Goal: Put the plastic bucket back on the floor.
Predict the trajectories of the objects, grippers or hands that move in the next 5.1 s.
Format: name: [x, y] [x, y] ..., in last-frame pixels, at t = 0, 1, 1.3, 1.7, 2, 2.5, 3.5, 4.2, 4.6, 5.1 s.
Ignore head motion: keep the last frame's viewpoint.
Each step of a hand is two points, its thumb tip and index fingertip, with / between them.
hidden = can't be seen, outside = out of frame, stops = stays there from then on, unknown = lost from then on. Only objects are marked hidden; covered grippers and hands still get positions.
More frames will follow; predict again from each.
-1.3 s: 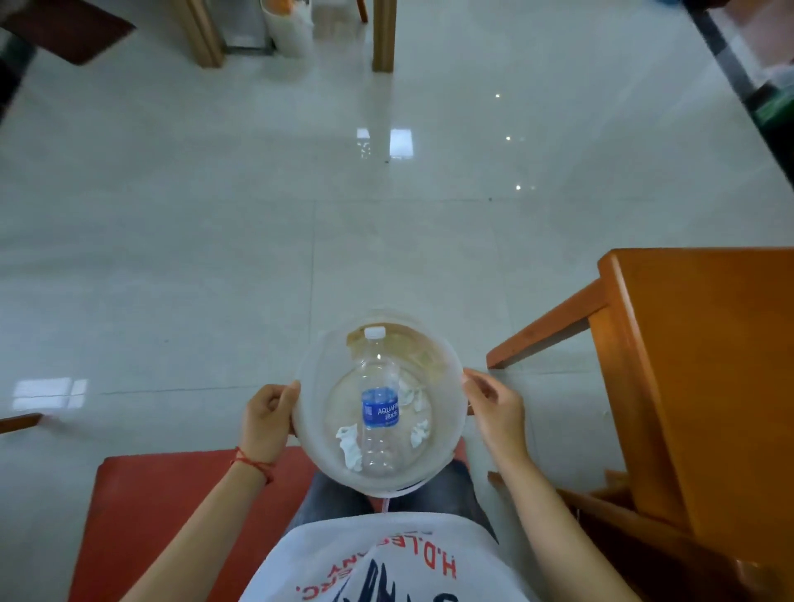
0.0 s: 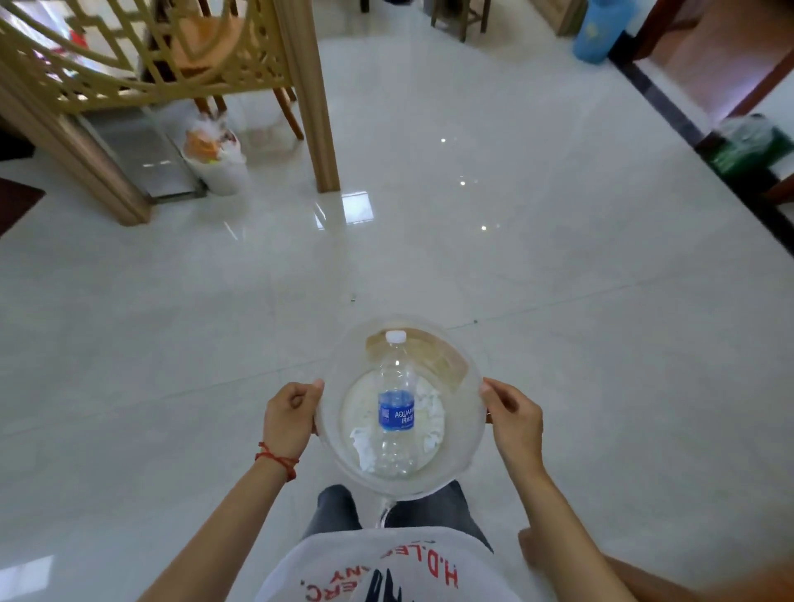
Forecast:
translucent plastic bucket: [399, 407] [545, 302] [618, 309] [747, 292] outside outside outside outside outside outside
left hand: [319, 379]/[321, 398] [519, 242]/[509, 250] [592, 248]/[582, 256] [711, 232]/[695, 243] [762, 217]/[751, 225] outside outside outside outside outside
right hand: [485, 385]/[481, 380] [618, 352]/[617, 350] [692, 364]/[688, 361] outside outside outside outside outside outside outside

